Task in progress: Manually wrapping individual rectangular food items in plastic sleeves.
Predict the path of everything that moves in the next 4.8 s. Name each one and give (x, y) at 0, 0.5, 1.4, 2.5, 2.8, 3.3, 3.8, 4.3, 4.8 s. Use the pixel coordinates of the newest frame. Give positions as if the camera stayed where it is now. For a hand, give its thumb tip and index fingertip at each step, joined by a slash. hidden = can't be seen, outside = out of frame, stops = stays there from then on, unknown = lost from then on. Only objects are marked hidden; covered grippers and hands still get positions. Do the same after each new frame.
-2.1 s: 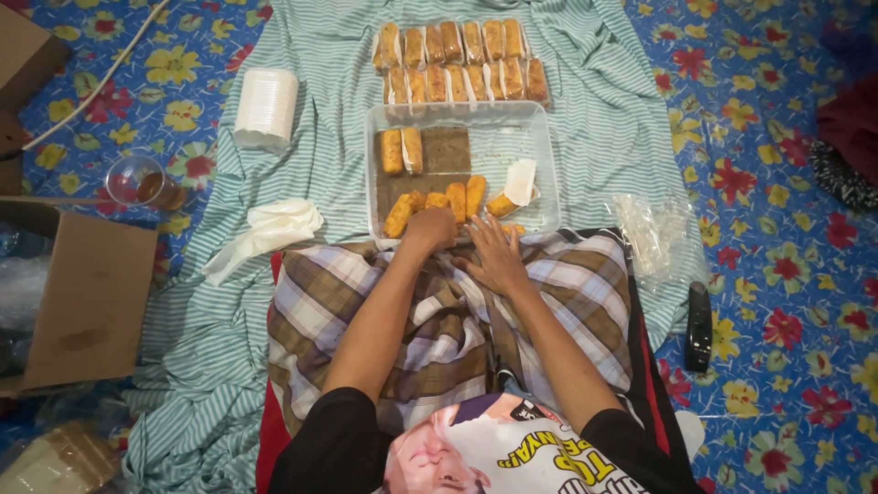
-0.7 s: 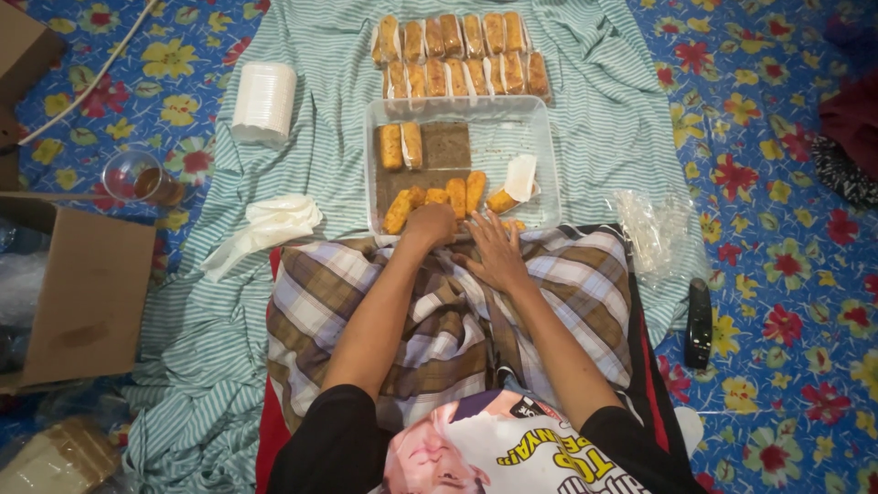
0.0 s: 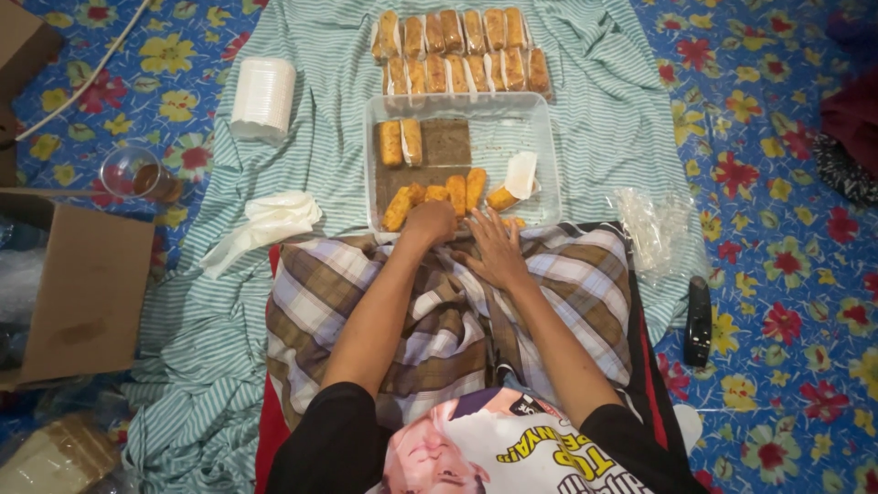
left hand: (449, 233)/(444, 223) (449, 229)/(446, 223) (443, 211)/(443, 206) (360, 191)/(353, 186) (370, 187)/(359, 183) (370, 190)/(363, 190) stops
right hand: (455, 255)/(465, 220) (464, 252)/(471, 214) (531, 230)/(546, 207) (538, 191)/(558, 182) (533, 192)/(555, 181) (542, 198)/(558, 181) (553, 201)/(557, 194) (552, 197)/(559, 206) (549, 202)/(558, 205)

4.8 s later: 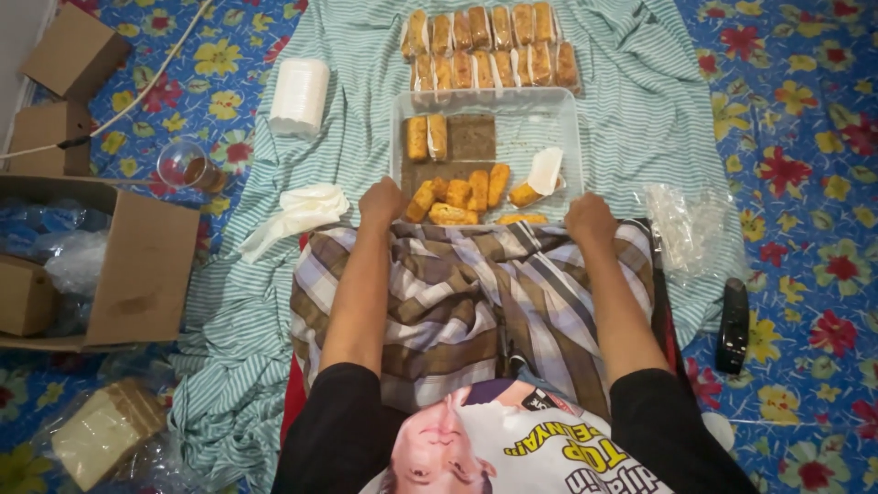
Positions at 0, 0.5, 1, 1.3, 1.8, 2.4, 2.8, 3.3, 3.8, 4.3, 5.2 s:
right hand: (572, 202)/(583, 205) (537, 211)/(574, 181) (526, 220)/(558, 183) (526, 225)/(554, 186) (525, 225)/(550, 189) stops

